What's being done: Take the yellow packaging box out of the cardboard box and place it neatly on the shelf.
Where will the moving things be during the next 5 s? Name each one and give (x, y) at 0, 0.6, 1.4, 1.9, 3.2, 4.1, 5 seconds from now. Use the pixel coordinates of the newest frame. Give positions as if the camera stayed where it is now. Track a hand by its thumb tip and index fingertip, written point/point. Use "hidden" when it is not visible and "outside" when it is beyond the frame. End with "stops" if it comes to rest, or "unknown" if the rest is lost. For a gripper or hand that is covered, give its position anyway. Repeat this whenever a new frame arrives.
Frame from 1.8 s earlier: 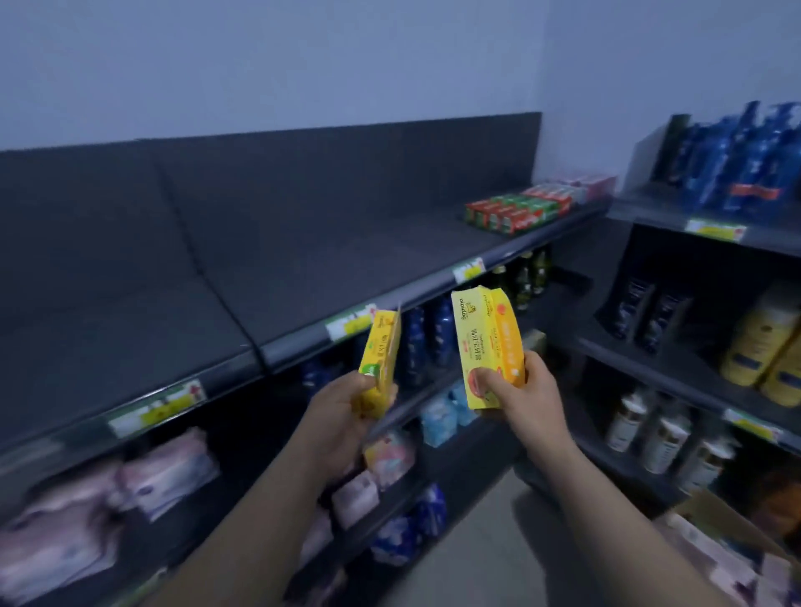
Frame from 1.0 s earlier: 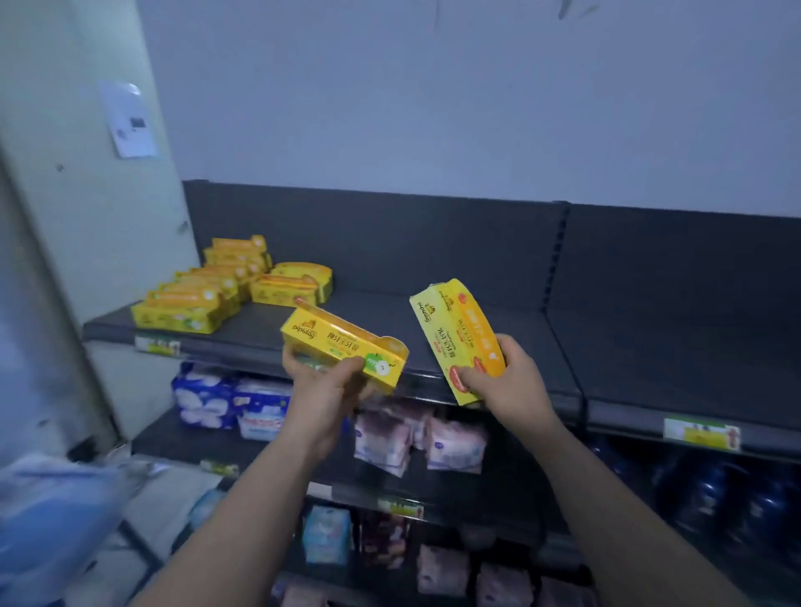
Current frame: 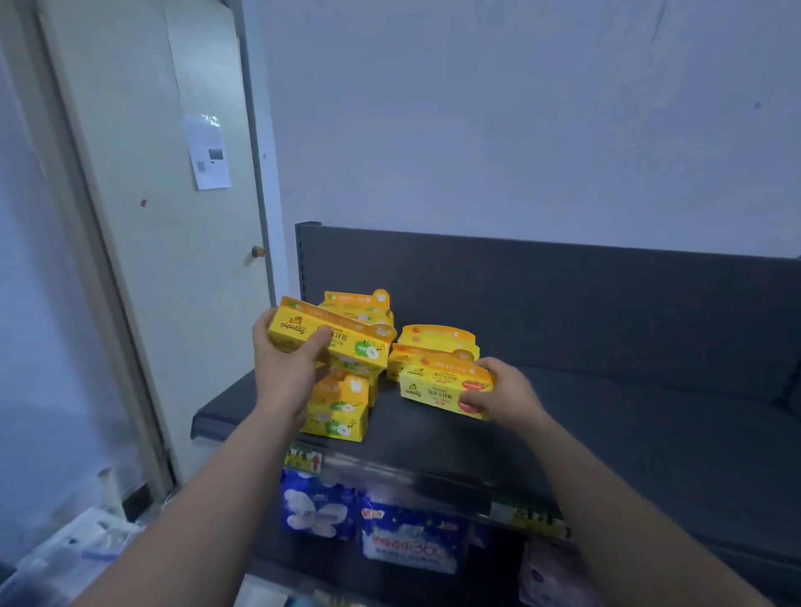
yellow box with green apple picture: (329, 335) (353, 311) (342, 279) (341, 306) (345, 308) hidden hidden
left hand: (326, 329)/(284, 308) (344, 300)/(308, 296) (311, 280)/(319, 275) (313, 305)/(312, 301) (308, 311)/(309, 324) outside unknown
right hand: (459, 397)/(471, 363) (433, 319)/(436, 301) (374, 295)/(372, 280) (373, 327)/(376, 315) (397, 321)/(402, 322) outside unknown

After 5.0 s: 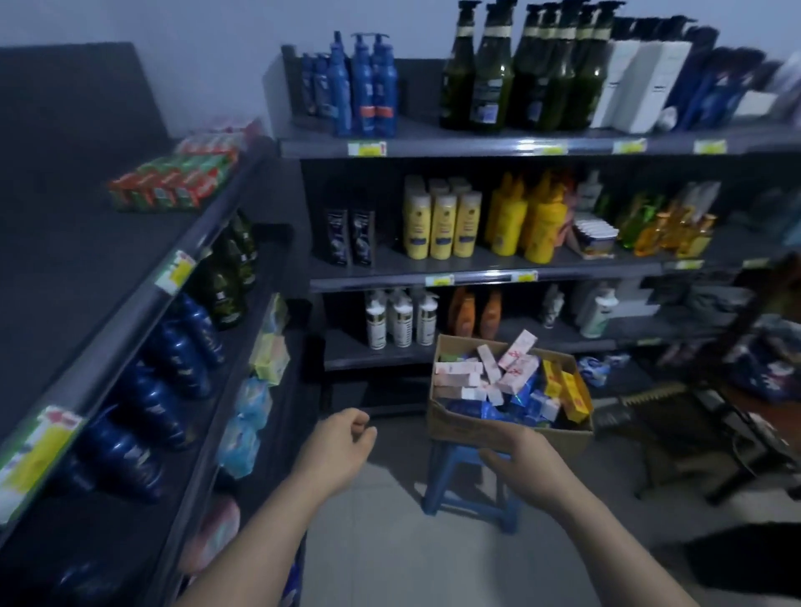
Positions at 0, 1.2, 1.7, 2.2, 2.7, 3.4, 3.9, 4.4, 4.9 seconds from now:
yellow box with red strawberry picture: (552, 378) (552, 378) (552, 383) (572, 356) (547, 310) (491, 299) (364, 338) outside hidden
yellow box with red strawberry picture: (576, 395) (576, 395) (576, 395) (594, 384) (599, 338) (547, 284) (437, 326) (213, 518) hidden
left hand: (372, 428)/(369, 421) (530, 341)/(533, 342) (552, 363)/(565, 367) (569, 343)/(572, 342) (542, 295)/(544, 297) (495, 293)/(499, 298) (378, 327)/(363, 333) outside/(16, 595) unknown
right hand: (485, 458)/(467, 437) (593, 374)/(591, 375) (588, 395)/(591, 398) (615, 384)/(612, 387) (631, 333)/(626, 339) (573, 274)/(575, 282) (439, 303)/(445, 311) (251, 494)/(215, 443) outside

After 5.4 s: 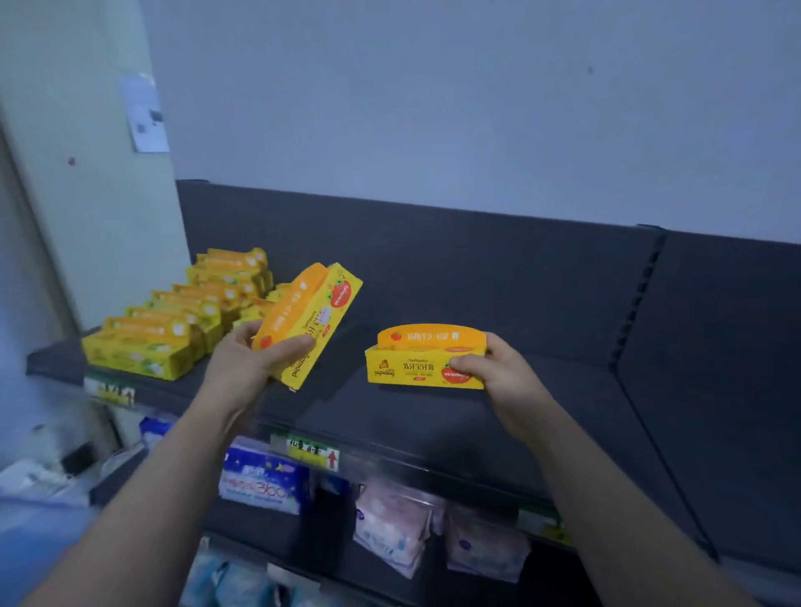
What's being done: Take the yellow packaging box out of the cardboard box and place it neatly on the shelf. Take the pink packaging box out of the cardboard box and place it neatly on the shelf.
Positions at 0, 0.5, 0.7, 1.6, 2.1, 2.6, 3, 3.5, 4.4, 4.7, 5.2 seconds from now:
yellow box with red strawberry picture: (308, 323) (218, 286) (213, 286) (266, 349) (245, 344) stops
yellow box with red strawberry picture: (425, 358) (288, 351) (276, 347) (241, 365) stops
left hand: (313, 342)/(286, 321) (205, 296)/(198, 281) (195, 294)/(194, 276) (240, 356)/(255, 325) (289, 342)/(295, 319) (544, 547)/(558, 517) outside unknown
right hand: (449, 361)/(451, 345) (306, 358)/(315, 341) (288, 360)/(305, 349) (351, 362)/(370, 343) (353, 376)/(370, 350) outside/(658, 594) unknown

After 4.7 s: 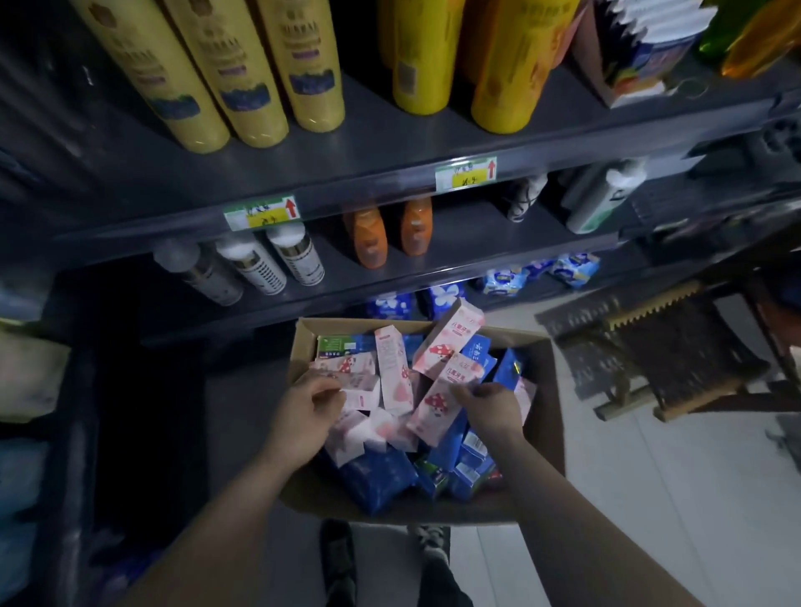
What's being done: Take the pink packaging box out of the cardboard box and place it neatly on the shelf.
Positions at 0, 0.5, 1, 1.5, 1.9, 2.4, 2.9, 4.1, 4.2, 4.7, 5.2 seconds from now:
pink box with mushroom cartoon: (448, 338) (457, 344) (457, 343) (412, 335) (243, 401) hidden hidden hidden hidden hidden hidden
pink box with mushroom cartoon: (444, 399) (499, 380) (525, 379) (506, 363) (372, 363) outside hidden hidden hidden hidden hidden
left hand: (340, 396)/(348, 386) (430, 345)/(427, 319) (476, 335)/(479, 303) (401, 316)/(393, 303) (186, 414)/(141, 378) unknown
right hand: (455, 384)/(462, 402) (505, 363)/(505, 376) (540, 362)/(539, 368) (511, 345)/(506, 342) (367, 386)/(358, 312) unknown

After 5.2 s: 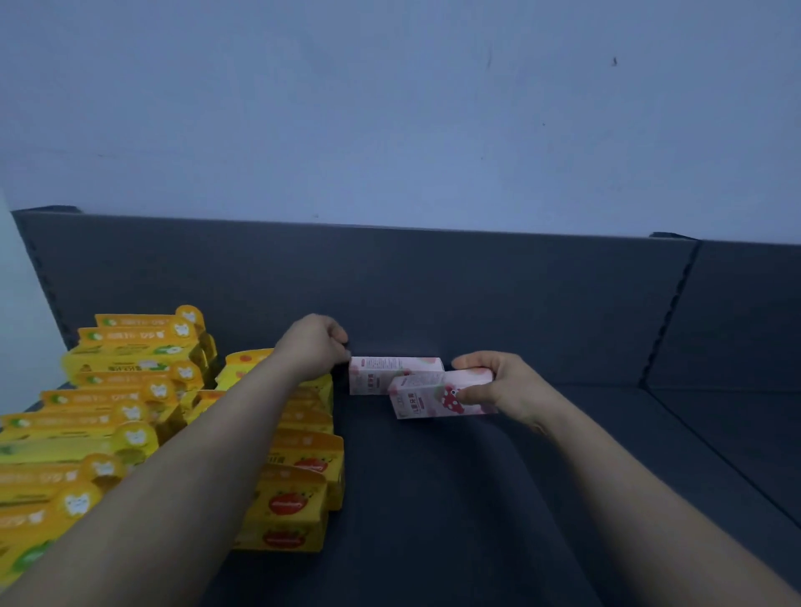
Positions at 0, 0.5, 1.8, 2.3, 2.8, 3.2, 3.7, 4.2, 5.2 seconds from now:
pink box with mushroom cartoon: (443, 393) (411, 388) hidden hidden hidden hidden hidden hidden hidden
left hand: (349, 356)/(345, 347) (338, 348)/(338, 344) outside unknown
right hand: (454, 398)/(451, 370) (427, 396)/(423, 367) unknown

